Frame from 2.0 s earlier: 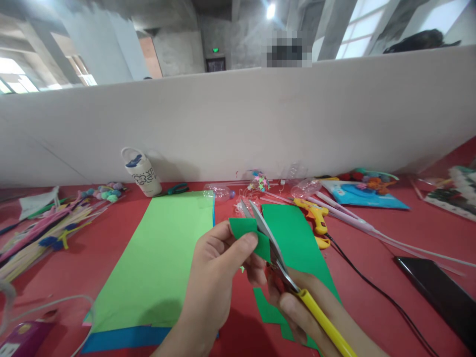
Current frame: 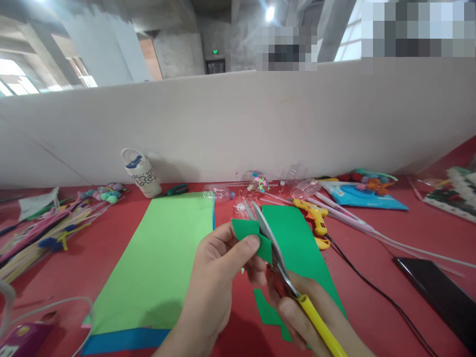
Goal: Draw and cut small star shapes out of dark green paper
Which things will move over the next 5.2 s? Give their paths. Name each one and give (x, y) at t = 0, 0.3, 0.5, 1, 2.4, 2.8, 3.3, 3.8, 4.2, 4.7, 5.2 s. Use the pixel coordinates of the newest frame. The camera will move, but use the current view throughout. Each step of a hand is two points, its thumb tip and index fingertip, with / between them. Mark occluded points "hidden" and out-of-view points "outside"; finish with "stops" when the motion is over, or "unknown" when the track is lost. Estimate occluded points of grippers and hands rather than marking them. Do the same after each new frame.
small dark green paper piece: (253, 237) (239, 224) (234, 219) (230, 221) stops
left hand: (259, 234)/(260, 246) (243, 228)/(241, 235) (238, 224)/(237, 234) (235, 228)/(234, 237) (235, 228)/(232, 237) (234, 227)/(232, 232) (233, 228)/(231, 235) (235, 229)/(233, 237) (236, 229)/(234, 237) (237, 229)/(234, 236) (233, 226)/(230, 234)
right hand: (280, 294)/(264, 295) (273, 295)/(279, 308) (272, 297)/(281, 311) (275, 306)/(281, 317) (274, 298)/(288, 312) (273, 297)/(287, 310) (276, 306)/(279, 313) (275, 306)/(276, 312) (275, 302)/(273, 308) (274, 301)/(276, 310) (273, 308)/(281, 312)

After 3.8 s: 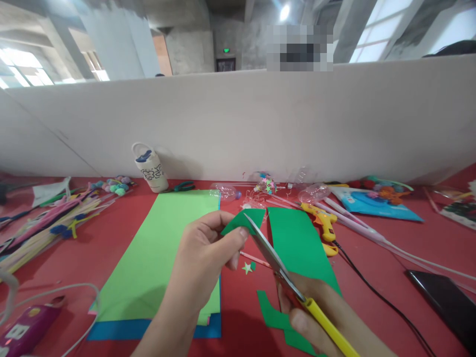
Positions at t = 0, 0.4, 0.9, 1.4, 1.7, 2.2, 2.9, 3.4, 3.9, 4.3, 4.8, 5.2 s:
yellow-handled scissors: (296, 290) (297, 290) (298, 291) (295, 289) (315, 261) (341, 262) (375, 256) (352, 267) (301, 291) (301, 289) (298, 289) (311, 282)
small dark green paper piece: (244, 221) (245, 222) (245, 221) (244, 220) (255, 231) (295, 287) (316, 277) (300, 273) (242, 223) (249, 228) (250, 233) (263, 245)
left hand: (248, 228)/(246, 236) (249, 229)/(247, 236) (250, 228)/(247, 236) (246, 225)/(243, 233) (254, 234)/(253, 240) (296, 281)/(294, 279) (328, 291)/(307, 284) (311, 279)/(304, 282) (252, 224)/(250, 228) (259, 232)/(258, 236) (259, 236)/(257, 239) (277, 250)/(271, 254)
right hand: (287, 309)/(285, 315) (287, 305)/(281, 311) (286, 305)/(284, 314) (285, 311)/(289, 316) (294, 270)/(301, 298) (302, 279)/(302, 286) (322, 264)/(324, 274) (304, 271)/(308, 282) (291, 317)/(288, 308) (295, 309)/(293, 314) (295, 306)/(293, 313) (293, 289)/(303, 309)

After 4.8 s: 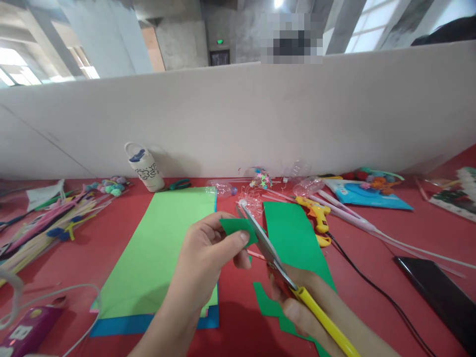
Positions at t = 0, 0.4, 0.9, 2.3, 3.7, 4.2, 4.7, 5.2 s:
yellow-handled scissors: (287, 280) (299, 272) (338, 259) (291, 283) stops
small dark green paper piece: (240, 229) (253, 239) (291, 270) (234, 221) stops
left hand: (249, 231)/(247, 234) (266, 244)/(260, 248) (294, 284)/(292, 290) (244, 231)/(243, 235) (243, 229)/(243, 233) (242, 226)/(242, 232) stops
right hand: (282, 296)/(284, 301) (281, 279)/(292, 298) (296, 266)/(299, 274) (280, 303)/(288, 305) (277, 296)/(291, 306) (277, 297)/(277, 298) (275, 296)/(284, 305) (275, 293)/(288, 304)

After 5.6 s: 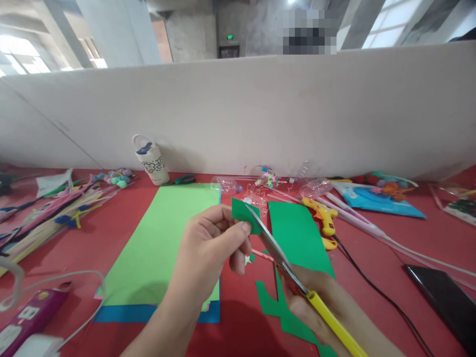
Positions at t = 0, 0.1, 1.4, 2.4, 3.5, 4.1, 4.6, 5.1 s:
yellow-handled scissors: (298, 283) (298, 282) (344, 251) (300, 284) stops
small dark green paper piece: (245, 215) (245, 215) (297, 264) (248, 214) stops
left hand: (250, 222)/(249, 230) (250, 222)/(249, 230) (289, 270)/(284, 273) (242, 223)/(236, 231) (241, 225)/(233, 235) stops
right hand: (286, 295)/(300, 307) (285, 295)/(299, 305) (300, 257)/(312, 275) (297, 310)/(301, 311) (296, 308)/(300, 315) (292, 309)/(299, 315) (290, 299)/(291, 318) (287, 301)/(305, 313)

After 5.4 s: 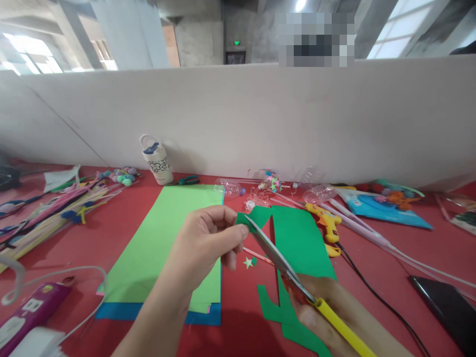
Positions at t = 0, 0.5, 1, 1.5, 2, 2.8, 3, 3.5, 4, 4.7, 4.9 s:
yellow-handled scissors: (303, 290) (303, 289) (323, 266) (361, 251) (353, 259) (366, 259) (368, 258) (405, 262) (332, 273) (307, 293) (307, 292)
small dark green paper piece: (254, 218) (254, 218) (270, 220) (313, 270) (313, 278) (316, 277) (316, 276) (309, 266) (284, 241) (272, 239) (272, 239)
left hand: (248, 228)/(239, 237) (248, 227)/(239, 236) (269, 229)/(258, 237) (330, 284)/(324, 290) (324, 278)/(318, 283) (330, 286)/(327, 299) (332, 287)/(332, 306) (317, 268)/(320, 282) (296, 245)/(286, 246) (276, 236)/(269, 242) (276, 235)/(269, 244)
right hand: (295, 304)/(311, 315) (286, 298)/(310, 315) (296, 271)/(300, 286) (321, 256)/(324, 270) (315, 272)/(323, 287) (323, 282)/(324, 289) (327, 283)/(326, 291) (351, 278)/(365, 301) (300, 286)/(306, 295) (292, 297)/(283, 306) (293, 297)/(285, 306)

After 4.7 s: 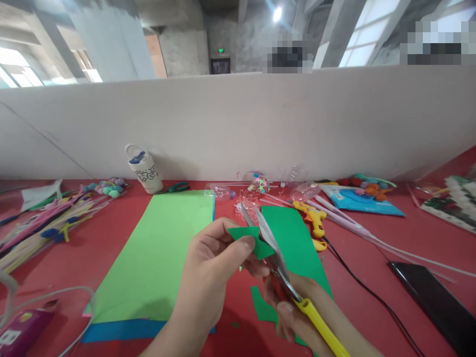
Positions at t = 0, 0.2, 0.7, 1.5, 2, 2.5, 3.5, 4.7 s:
small dark green paper piece: (252, 240) (252, 240) (255, 241) (254, 239) (241, 231) (241, 224) stops
left hand: (255, 237)/(249, 244) (256, 236)/(249, 245) (257, 235)/(250, 244) (257, 236)/(250, 246) (247, 229)/(247, 238) (248, 231)/(247, 237) (241, 228)/(234, 232) (241, 231)/(235, 237)
right hand: (275, 295)/(271, 304) (276, 294)/(273, 305) (277, 296)/(274, 307) (275, 290)/(278, 307) (270, 293)/(276, 309) (268, 291)/(275, 308) (270, 300)/(278, 316) (268, 296)/(280, 313)

